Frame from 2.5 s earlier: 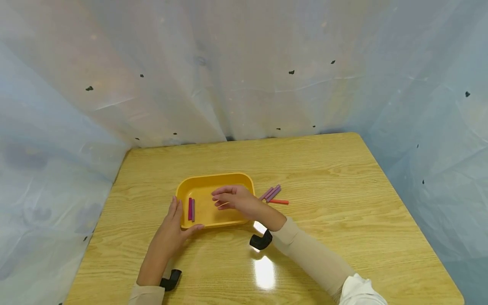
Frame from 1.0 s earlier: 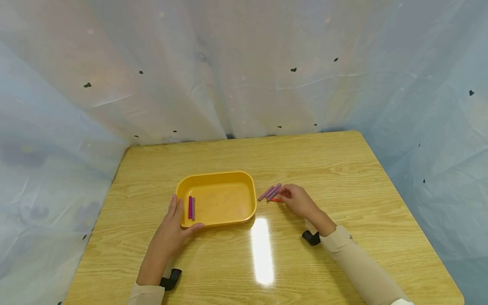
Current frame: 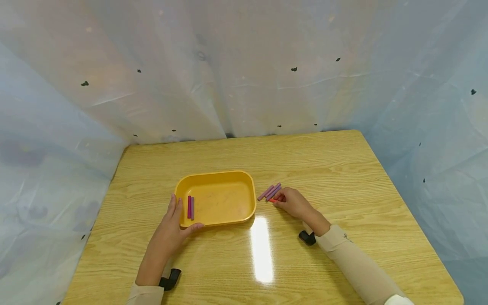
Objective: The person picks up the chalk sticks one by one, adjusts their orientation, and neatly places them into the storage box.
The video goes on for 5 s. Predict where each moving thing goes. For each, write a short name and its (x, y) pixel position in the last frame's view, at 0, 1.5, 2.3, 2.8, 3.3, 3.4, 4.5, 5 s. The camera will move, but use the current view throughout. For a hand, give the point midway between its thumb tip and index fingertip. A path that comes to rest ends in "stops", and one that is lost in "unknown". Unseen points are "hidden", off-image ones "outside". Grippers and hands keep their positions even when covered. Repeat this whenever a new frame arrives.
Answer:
red-orange chalk stick: (276, 202) (275, 209) (273, 206) (276, 197) (275, 192) (274, 192) (247, 197) (226, 200)
right hand: (271, 204) (270, 208) (267, 202) (269, 195) (271, 191) (270, 190) (243, 195) (222, 198)

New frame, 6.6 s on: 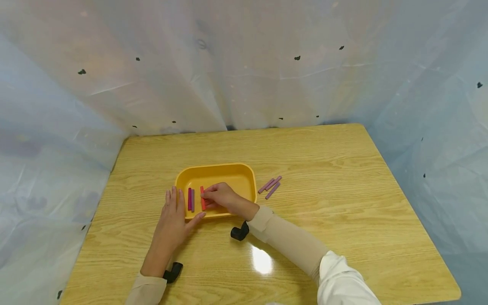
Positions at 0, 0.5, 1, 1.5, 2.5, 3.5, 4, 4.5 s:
right hand: (197, 196) (193, 198) (191, 197) (191, 199) (191, 199) (195, 193) (195, 191) (198, 181)

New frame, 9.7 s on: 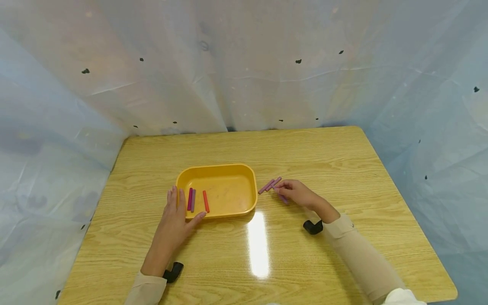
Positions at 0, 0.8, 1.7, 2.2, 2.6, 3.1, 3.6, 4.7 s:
purple chalk stick: (281, 196) (277, 184) (256, 184) (245, 186) (237, 189) (227, 190) (219, 194) (213, 199)
right hand: (273, 191) (272, 182) (251, 183) (240, 184) (232, 186) (222, 188) (213, 191) (207, 194)

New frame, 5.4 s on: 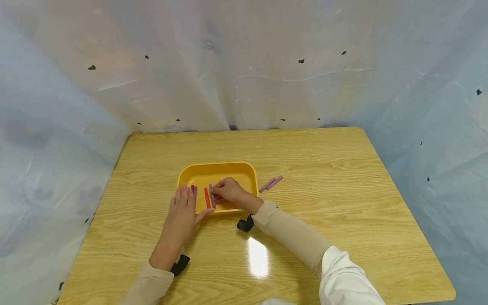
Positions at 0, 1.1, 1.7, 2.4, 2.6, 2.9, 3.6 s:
right hand: (206, 192) (205, 194) (205, 195) (204, 195) (205, 195) (209, 193) (229, 175)

